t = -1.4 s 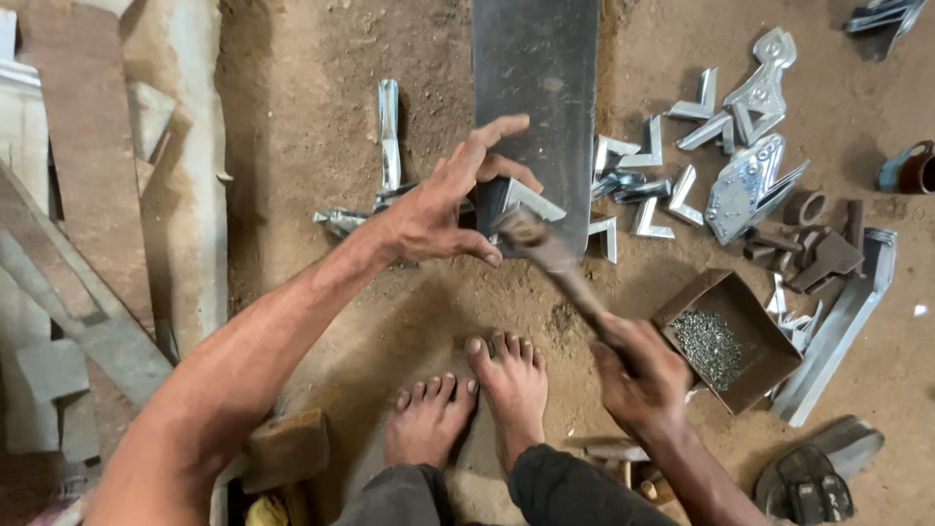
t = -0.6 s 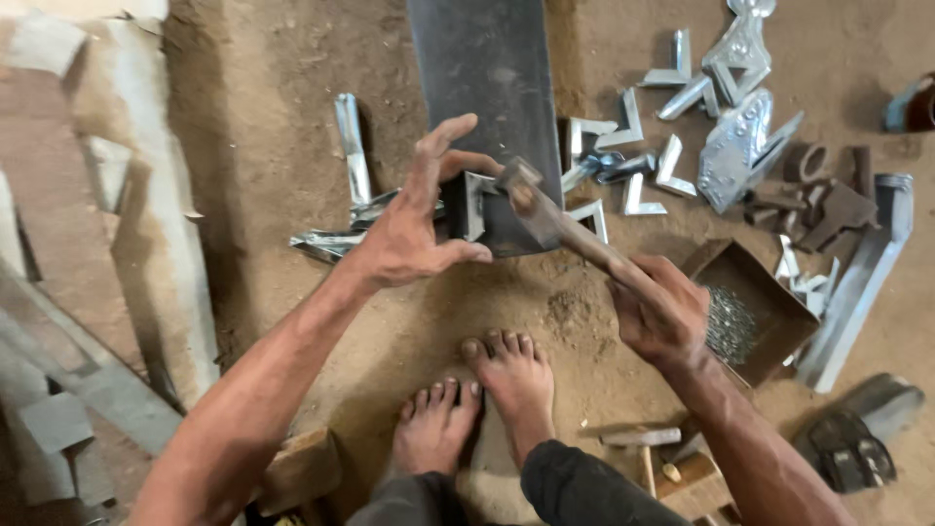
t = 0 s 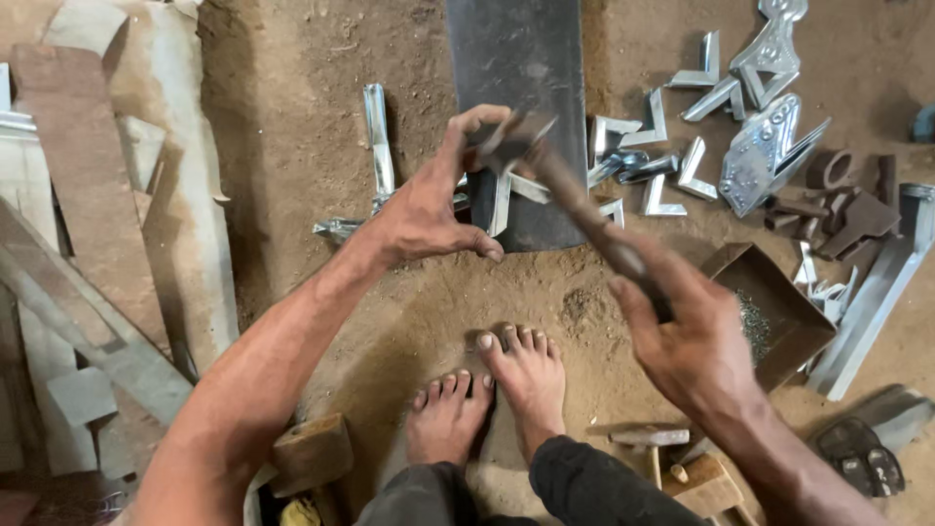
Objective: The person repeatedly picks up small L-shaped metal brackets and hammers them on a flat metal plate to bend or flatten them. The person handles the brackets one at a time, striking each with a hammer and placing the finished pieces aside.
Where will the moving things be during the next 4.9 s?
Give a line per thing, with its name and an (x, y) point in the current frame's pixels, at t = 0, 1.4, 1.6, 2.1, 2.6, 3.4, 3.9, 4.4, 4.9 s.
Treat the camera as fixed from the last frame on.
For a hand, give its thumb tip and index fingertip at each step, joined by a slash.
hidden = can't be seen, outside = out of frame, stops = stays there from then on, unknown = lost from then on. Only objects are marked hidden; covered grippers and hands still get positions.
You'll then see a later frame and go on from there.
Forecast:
wooden-handled hammer: (584, 216) (560, 329) (554, 307) (608, 295) (580, 328) (549, 294) (546, 374) (644, 415) (644, 415)
L-shaped metal bracket: (508, 190) (477, 237) (508, 246) (489, 258) (473, 250) (473, 222) (594, 195) (592, 163) (592, 163)
L-shaped metal bracket: (378, 139) (378, 139) (378, 139) (378, 139) (378, 139) (378, 139) (378, 139) (469, 294) (511, 310)
left hand: (505, 266)/(499, 116) (502, 269)/(478, 192) (500, 260)/(478, 187) (517, 288)/(499, 237) (486, 274)/(469, 210) (509, 251)/(477, 171) (436, 159)/(379, 102) (443, 278)/(437, 237) (497, 270)/(519, 275)
right hand: (623, 296)/(628, 242) (609, 371)/(602, 334) (599, 355)/(589, 318) (641, 363)/(649, 330) (625, 389)/(630, 356) (602, 355)/(596, 319) (576, 411)/(577, 383) (519, 356)/(542, 283) (511, 355)/(543, 339)

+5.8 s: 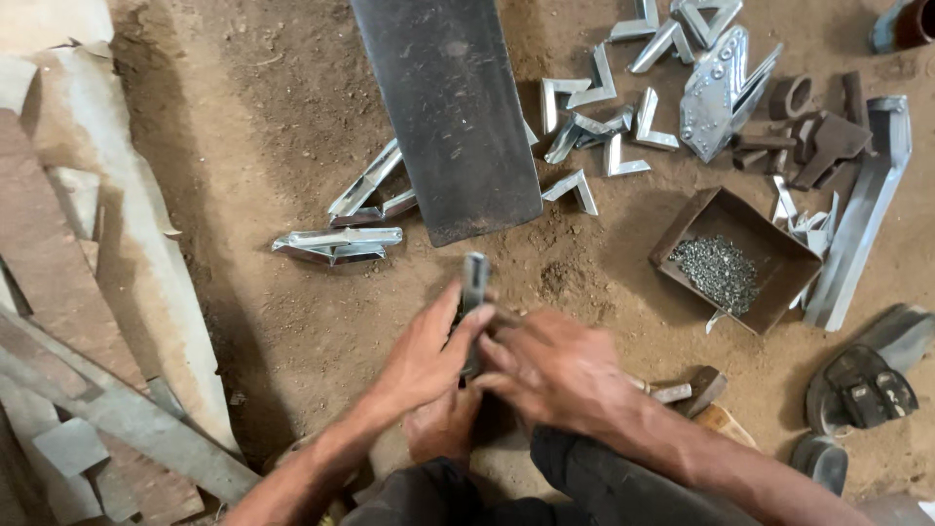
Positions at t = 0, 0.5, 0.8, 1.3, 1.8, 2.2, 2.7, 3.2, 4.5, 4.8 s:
wooden-handled hammer: (634, 383) (634, 383) (634, 383) (634, 383) (545, 337) (598, 358) (533, 296) (527, 301) (627, 253) (652, 247)
L-shaped metal bracket: (473, 292) (475, 306) (481, 318) (500, 331) (469, 314) (445, 235) (435, 208) (439, 212) (478, 245) (450, 187)
left hand: (490, 314)/(493, 301) (459, 271)/(470, 259) (480, 285)/(489, 277) (516, 346)/(507, 290) (480, 335)/(442, 271) (438, 243)/(408, 172) (456, 252)/(416, 180) (437, 251)/(418, 180) (496, 290)/(483, 225) (480, 259)/(446, 154)
right hand: (483, 373)/(496, 310) (506, 341)/(522, 327) (501, 349)/(504, 329) (514, 357)/(505, 345) (539, 358)/(545, 323) (623, 398)/(624, 363) (574, 336)/(569, 283) (578, 335)/(570, 283) (696, 352)/(702, 285) (697, 338)/(708, 269)

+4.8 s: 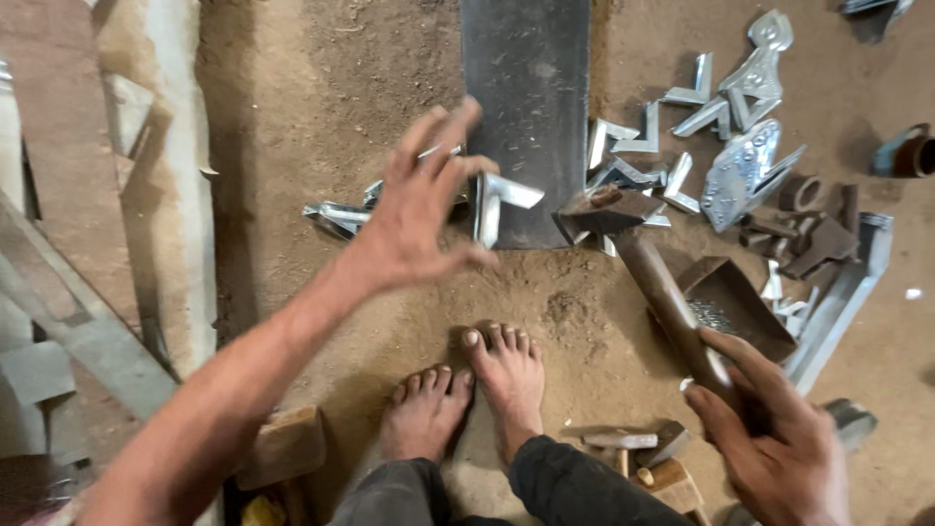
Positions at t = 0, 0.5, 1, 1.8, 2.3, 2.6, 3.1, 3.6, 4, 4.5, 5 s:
wooden-handled hammer: (665, 300) (599, 241) (572, 282) (593, 240) (592, 245) (586, 233) (647, 266) (550, 343) (559, 340) (536, 295) (558, 345)
L-shaped metal bracket: (498, 197) (515, 192) (518, 191) (495, 175) (496, 190) (502, 181) (427, 217) (497, 258) (454, 237) (458, 230) (467, 230)
left hand: (507, 273)/(502, 166) (503, 262)/(509, 122) (493, 268)/(517, 125) (513, 246)/(487, 98) (493, 254)/(495, 108) (496, 251)/(495, 113) (488, 273)/(460, 206) (493, 287)/(466, 218) (456, 260)/(458, 198) (470, 247)/(465, 186) (482, 257)/(469, 185)
right hand: (690, 393)/(713, 331) (625, 321)/(636, 271) (605, 341)/(613, 314) (629, 296)/(644, 266) (610, 316)/(629, 271) (616, 310)/(628, 248) (653, 333)/(672, 289) (609, 414)/(616, 373) (614, 407)/(616, 366) (593, 373)/(586, 329) (607, 403)/(611, 365)

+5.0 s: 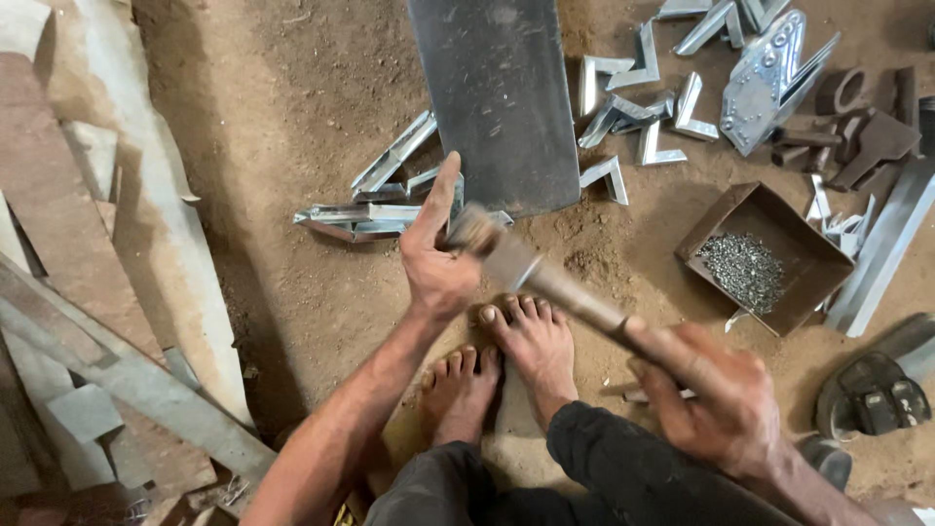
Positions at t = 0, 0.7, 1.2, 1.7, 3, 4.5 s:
wooden-handled hammer: (584, 304) (686, 361) (677, 349) stops
L-shaped metal bracket: (463, 205) (461, 197) (598, 5) stops
L-shaped metal bracket: (394, 153) (394, 153) hidden hidden hidden (374, 151)
left hand: (482, 230)/(453, 158) (477, 217)/(441, 119) (563, 168)/(577, 96) (535, 153)/(520, 114) outside (345, 155)/(342, 142)
right hand: (638, 358)/(636, 319) (588, 339)/(588, 310) (491, 322)/(491, 304) (495, 315)/(494, 297) outside (538, 224)/(530, 193)

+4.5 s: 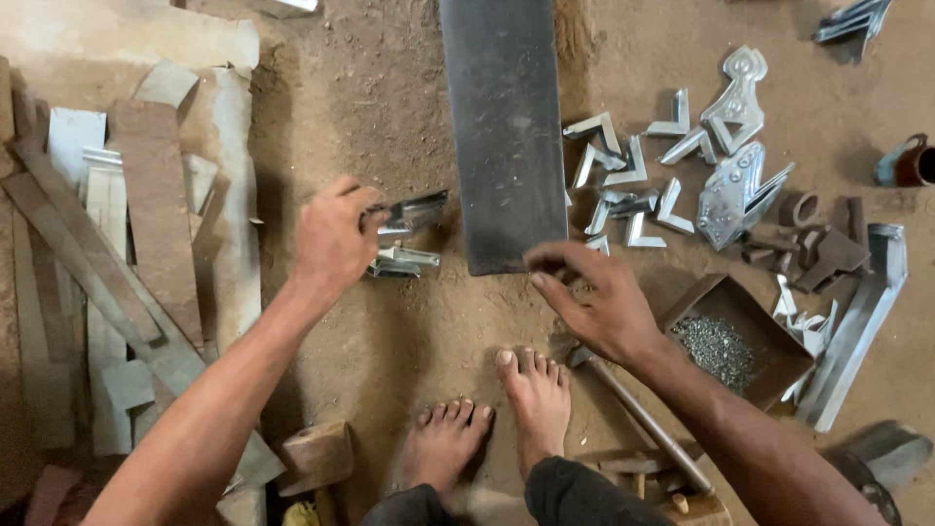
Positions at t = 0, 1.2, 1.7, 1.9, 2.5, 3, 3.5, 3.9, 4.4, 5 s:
wooden-handled hammer: (643, 416) (643, 416) (643, 416) (659, 437) (591, 340) (554, 309) (553, 310) (640, 306) (639, 304) (655, 288)
L-shaped metal bracket: (409, 212) (491, 293) (517, 351) (500, 337) (482, 259) (475, 240) (474, 241) (511, 194) (514, 273) (502, 218)
left hand: (385, 212)/(385, 202) (482, 247)/(498, 253) (517, 389)/(523, 303) (506, 364)/(485, 298) (491, 281)/(469, 202) (496, 271)/(476, 201) (487, 275)/(475, 208) (532, 228)/(514, 157) (534, 310)/(528, 249) (513, 294)/(497, 166)
right hand: (535, 288)/(532, 262) (504, 327)/(518, 308) (529, 363)/(524, 383) (563, 382)/(572, 360) (604, 396)/(616, 348) (566, 352)/(565, 305) (566, 347)/(563, 299) (631, 353)/(657, 302) (656, 367)/(670, 313) (660, 344)/(678, 299)

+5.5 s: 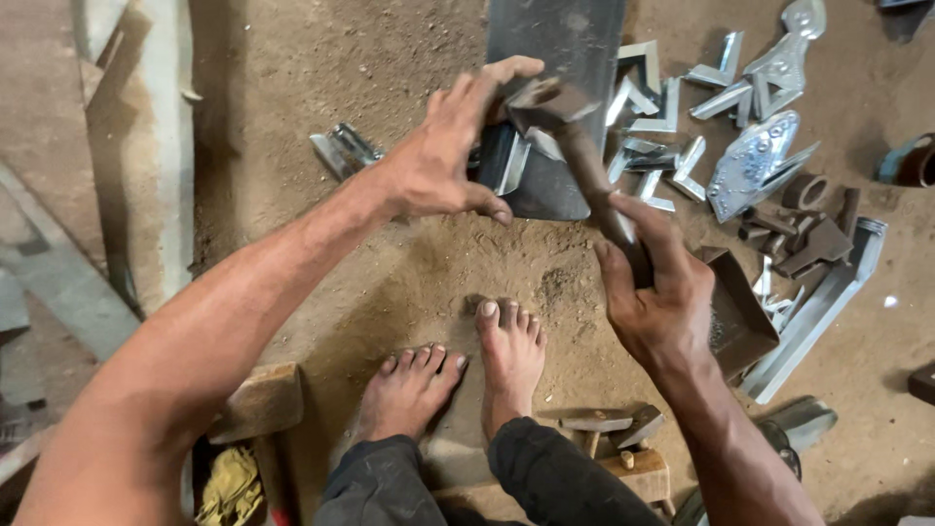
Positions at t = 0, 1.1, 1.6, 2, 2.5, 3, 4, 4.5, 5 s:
wooden-handled hammer: (596, 190) (630, 236) (616, 219) (618, 184) (550, 313) (574, 266) (529, 270) (547, 292) (562, 313)
L-shaped metal bracket: (519, 153) (507, 144) (513, 158) (517, 149) (459, 189) (439, 190) (486, 210) (570, 205) (687, 198)
left hand: (514, 243)/(540, 67) (531, 231)/(533, 48) (512, 235)/(542, 49) (506, 229)/(520, 91) (497, 227)/(479, 147) (475, 225)/(460, 167) (494, 217)/(484, 134) (664, 308)/(720, 191) (424, 379)/(447, 352)
right hand: (614, 254)/(635, 211) (640, 279)/(662, 260) (603, 262)/(632, 227) (625, 261)/(648, 214) (577, 342)/(589, 307) (587, 316)/(592, 280) (564, 320)/(562, 281) (542, 379)/(548, 354) (529, 369)/(526, 342)

